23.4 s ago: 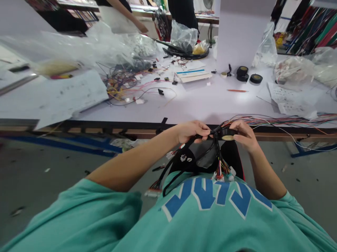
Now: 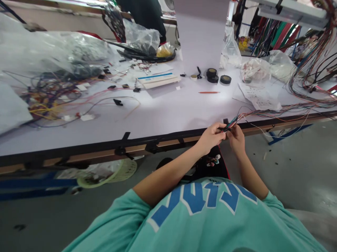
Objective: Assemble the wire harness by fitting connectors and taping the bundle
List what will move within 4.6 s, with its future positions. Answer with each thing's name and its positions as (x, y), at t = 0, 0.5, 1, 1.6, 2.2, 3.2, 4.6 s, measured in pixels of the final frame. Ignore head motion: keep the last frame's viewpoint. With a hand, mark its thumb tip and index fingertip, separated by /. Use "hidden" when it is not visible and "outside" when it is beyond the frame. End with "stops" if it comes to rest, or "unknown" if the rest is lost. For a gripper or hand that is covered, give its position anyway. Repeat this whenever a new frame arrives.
multicolored wire harness: (229, 127) (236, 120) (233, 124) (228, 113) (235, 116) (231, 114) (227, 107)
black tape roll: (226, 122) (227, 117) (234, 131) hidden hidden (227, 126) hidden
left hand: (226, 133)/(226, 129) (231, 128)/(231, 127) (229, 129)/(231, 128) (225, 115)/(220, 117) (230, 123)/(227, 125) (227, 118)/(226, 124) (227, 112)/(226, 107)
right hand: (227, 132)/(228, 128) (236, 125)/(238, 119) (231, 132)/(231, 131) (222, 120)/(222, 124) (242, 104)/(246, 102) (249, 101)/(244, 108) (222, 112)/(223, 104)

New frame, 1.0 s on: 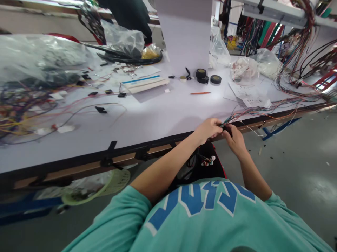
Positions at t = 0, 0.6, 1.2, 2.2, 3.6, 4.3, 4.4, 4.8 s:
multicolored wire harness: (225, 123) (220, 113) (227, 115) (223, 113) (219, 107) (217, 111) (216, 114) (222, 109)
black tape roll: (227, 130) hidden hidden (220, 125) hidden (221, 103) (225, 113) (227, 115)
left hand: (222, 129)/(224, 128) (216, 115)/(213, 117) (222, 123)/(220, 124) (219, 118)/(219, 124) (218, 112)/(217, 107) (218, 113)/(220, 107) (217, 113)/(219, 108) (218, 113)/(220, 111)
right hand: (224, 132)/(224, 130) (214, 120)/(214, 124) (233, 102)/(237, 100) (240, 99)/(235, 107) (214, 112)/(214, 104) (222, 111)/(223, 108) (228, 111)/(226, 111) (231, 112)/(229, 111)

